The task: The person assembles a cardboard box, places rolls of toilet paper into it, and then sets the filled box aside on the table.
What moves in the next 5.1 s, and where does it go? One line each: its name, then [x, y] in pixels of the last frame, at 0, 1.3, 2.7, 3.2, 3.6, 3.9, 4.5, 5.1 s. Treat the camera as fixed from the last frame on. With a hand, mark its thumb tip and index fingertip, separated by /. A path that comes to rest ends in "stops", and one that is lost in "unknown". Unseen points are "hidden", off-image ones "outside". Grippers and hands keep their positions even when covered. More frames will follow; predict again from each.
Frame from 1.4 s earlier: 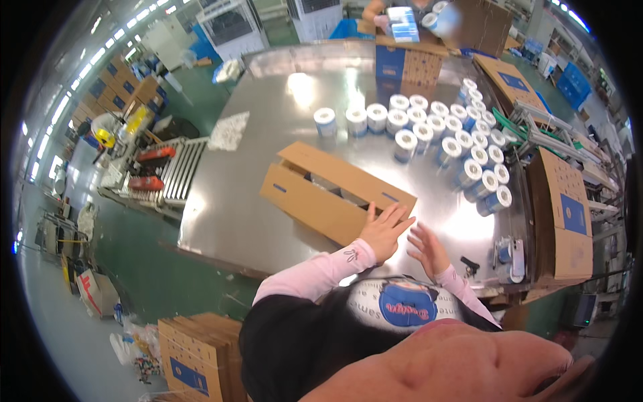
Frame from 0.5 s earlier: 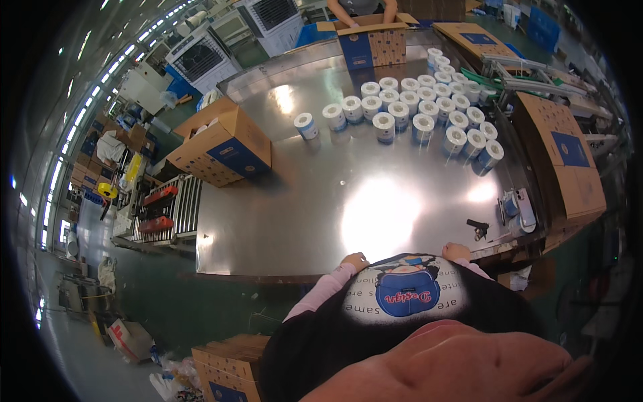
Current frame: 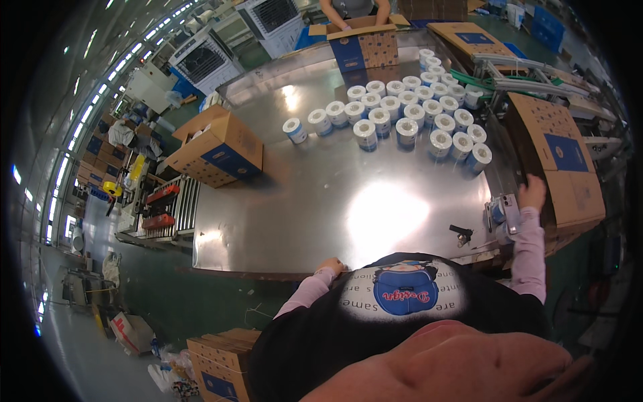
brown cardboard box with blue label: [563, 156] [561, 160] [520, 174] [494, 177] [368, 125] [247, 134] [260, 152] [293, 153]
left hand: [345, 266]/[340, 265] [353, 266]/[344, 266] [382, 237]/[378, 235] [431, 216]/[440, 200] [302, 218]/[298, 191] [217, 214]/[211, 193] [238, 160]/[240, 146] [259, 184]/[257, 177]
right hand: [522, 186]/[529, 174] [549, 213]/[554, 207] [475, 217]/[473, 199] [452, 245]/[446, 239] [443, 255]/[441, 246] [437, 250]/[434, 242] [420, 248]/[418, 246] [356, 176]/[359, 185]

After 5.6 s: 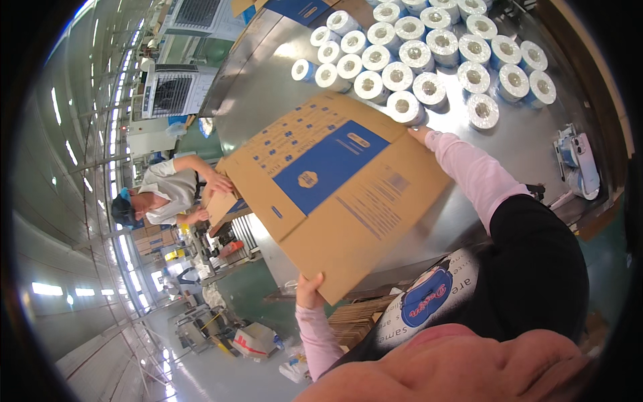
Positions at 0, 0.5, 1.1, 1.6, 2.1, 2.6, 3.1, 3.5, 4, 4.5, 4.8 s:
brown cardboard box with blue label: [332, 186] [370, 177] [426, 186] [413, 324] [399, 316] [373, 316] [397, 280] [400, 295] [473, 185] [344, 342] [396, 264]
left hand: [321, 275]/[317, 255] [326, 254]/[321, 245] [432, 289]/[408, 216] [304, 221]/[283, 203] [272, 265]/[256, 259] [302, 304]/[288, 266] [376, 300]/[359, 290] [289, 254]/[265, 255] [399, 238]/[406, 227] [360, 293]/[356, 256] [325, 238]/[290, 227]
right hand: [406, 130]/[416, 128] [450, 141]/[460, 149] [444, 178]/[429, 154] [492, 319]/[441, 292] [469, 320]/[435, 270] [471, 185]/[463, 183] [432, 227]/[428, 222] [459, 247]/[434, 227] [569, 94]/[560, 87] [479, 190]/[466, 166] [468, 161]/[443, 128]

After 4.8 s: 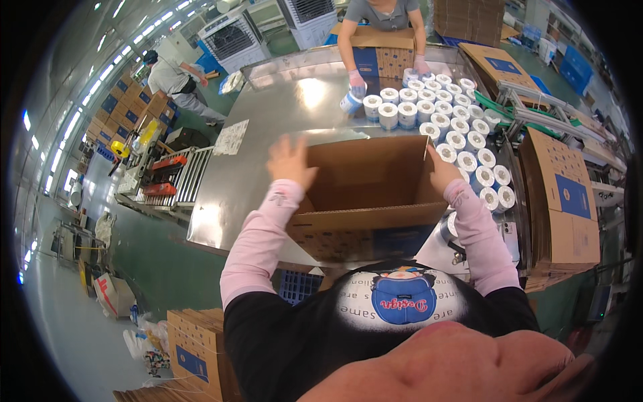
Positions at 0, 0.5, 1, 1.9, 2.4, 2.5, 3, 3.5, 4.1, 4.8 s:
brown cardboard box with blue label: [367, 196] [377, 208] [385, 219] [394, 233] stops
pair of wrapped toilet paper rolls: hidden hidden hidden [428, 181] [422, 141] [411, 175] [399, 237] stops
pair of wrapped toilet paper rolls: hidden hidden hidden [450, 196] [459, 171] [482, 149] [435, 228] [427, 227] stops
pair of wrapped toilet paper rolls: hidden hidden hidden [411, 144] [411, 144] [411, 144] [411, 144] [406, 143] [391, 162] [338, 227]
pair of wrapped toilet paper rolls: hidden hidden hidden [499, 196] [499, 196] [499, 196] [499, 196] [476, 206] [475, 207] [367, 235]
left hand: [313, 168]/[302, 138] [302, 210]/[302, 202] [328, 161]/[325, 170] [427, 190]/[429, 187] [418, 142]/[419, 129] [410, 171]/[409, 157] [400, 248]/[405, 242] [403, 140]/[412, 138] [390, 167]/[387, 157] [329, 238]/[336, 225]
right hand: [435, 175]/[429, 153] [443, 210]/[449, 197] [437, 161]/[448, 161] [454, 194]/[453, 182] [473, 166]/[470, 166] [500, 157]/[489, 145] [423, 227]/[418, 223] [468, 213]/[473, 199] [471, 211]/[475, 203] [364, 237]/[354, 228]

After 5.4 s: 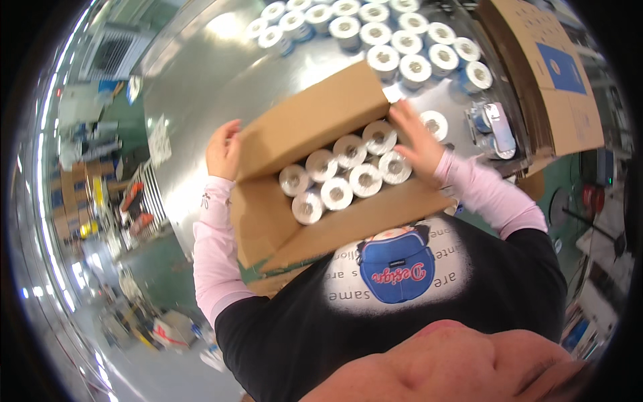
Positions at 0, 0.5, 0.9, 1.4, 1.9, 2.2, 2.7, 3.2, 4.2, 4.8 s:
pair of wrapped toilet paper rolls: [380, 49] [383, 37] [374, 47] [319, 35] [279, 204] [288, 197] stops
pair of wrapped toilet paper rolls: [423, 98] [415, 100] [405, 95] [434, 62] [314, 189] [323, 183] stops
pair of wrapped toilet paper rolls: hidden hidden hidden hidden hidden [390, 45] [406, 41] [381, 61] [360, 161] [355, 157]
pair of wrapped toilet paper rolls: hidden hidden hidden hidden hidden [417, 47] [435, 42] [424, 91] [391, 142] [385, 133]
pair of wrapped toilet paper rolls: hidden hidden hidden hidden [341, 39] [341, 39] [341, 39] [341, 39] [341, 39] [329, 57]
left hand: [236, 134]/[238, 124] [373, 67]/[375, 53] [373, 71]/[372, 59] [292, 53]/[294, 46] [288, 215]/[289, 200] [290, 130]/[294, 117] [411, 56]/[415, 52] [381, 68]/[375, 61] [365, 173]/[365, 158] [342, 53]/[326, 48]
right hand: [396, 145]/[392, 111] [429, 124]/[427, 113] [403, 99]/[400, 94] [436, 66]/[434, 62] [313, 191]/[304, 180] [331, 167]/[314, 155] [444, 56]/[432, 44] [413, 107]/[414, 100] [390, 153]/[383, 147] [466, 69]/[459, 66]

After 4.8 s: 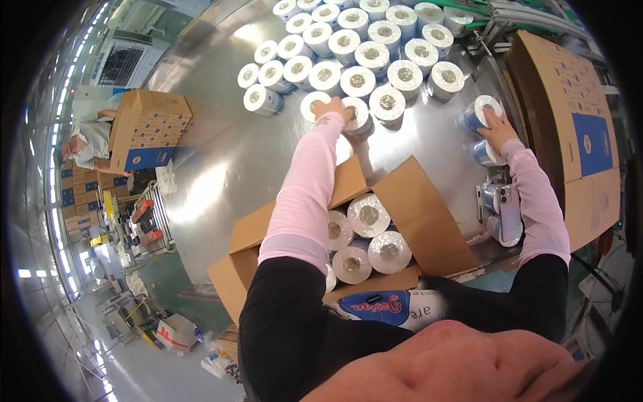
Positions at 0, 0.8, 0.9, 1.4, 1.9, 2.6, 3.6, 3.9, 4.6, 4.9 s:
brown cardboard box with blue label: [342, 241] [342, 241] [342, 241] [342, 241] [342, 241] [342, 241] [342, 241] [331, 248] [328, 265] [264, 255]
pair of wrapped toilet paper rolls: [337, 113] [239, 205] [240, 276] [278, 284] [266, 282] [266, 282] [266, 282] [266, 282] hidden hidden
pair of wrapped toilet paper rolls: [485, 131] [459, 94] [412, 106] [313, 267] [276, 251] [276, 251] [276, 251] [276, 251] hidden hidden
pair of wrapped toilet paper rolls: hidden hidden hidden [323, 175] [364, 108] [362, 119] [335, 302] [335, 302] hidden hidden
pair of wrapped toilet paper rolls: hidden hidden hidden [392, 99] [392, 99] [429, 152] [400, 253] [400, 236] hidden hidden
left hand: [351, 109]/[335, 99] [230, 211]/[231, 190] [223, 273]/[223, 251] [278, 276]/[277, 260] [373, 124]/[374, 104] [356, 119]/[345, 106] [237, 280]/[216, 267] [257, 304]/[247, 281] [306, 270]/[284, 248] [311, 275]/[292, 243]
right hand: [490, 138]/[482, 131] [456, 118]/[449, 112] [436, 131]/[418, 121] [321, 273]/[295, 261] [413, 151]/[411, 126] [420, 154]/[423, 142] [409, 268]/[399, 255] [421, 204]/[423, 202] [416, 250]/[401, 241] [341, 249]/[344, 222]

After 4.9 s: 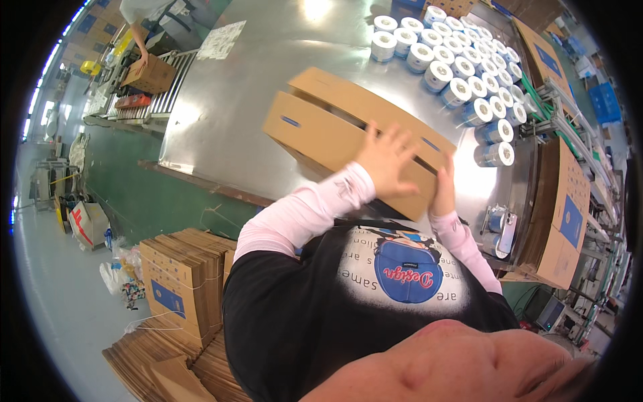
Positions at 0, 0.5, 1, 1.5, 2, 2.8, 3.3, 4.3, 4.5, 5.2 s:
brown cardboard box with blue label: [357, 141] [226, 55] [130, 103] stops
brown cardboard box with blue label: [567, 219] [567, 219] [567, 219] [566, 220] [529, 111] [405, 177] [429, 145] [461, 163] [439, 140] [406, 129]
left hand: [408, 179]/[411, 141] [260, 66]/[246, 46] [336, 205]/[330, 202] [378, 217]/[375, 211] [376, 130]/[368, 114] [278, 123]/[274, 75] [402, 196]/[372, 165] [379, 177]/[383, 182] [315, 147]/[331, 134] [505, 225]/[486, 213]
right hand: [444, 170]/[445, 156] [392, 194]/[387, 190] [520, 221]/[532, 215] [545, 255]/[549, 247] [574, 271]/[584, 254] [514, 219]/[499, 209] [470, 155]/[466, 152] [544, 185]/[538, 177] [513, 190]/[506, 187] [506, 152]/[497, 138]

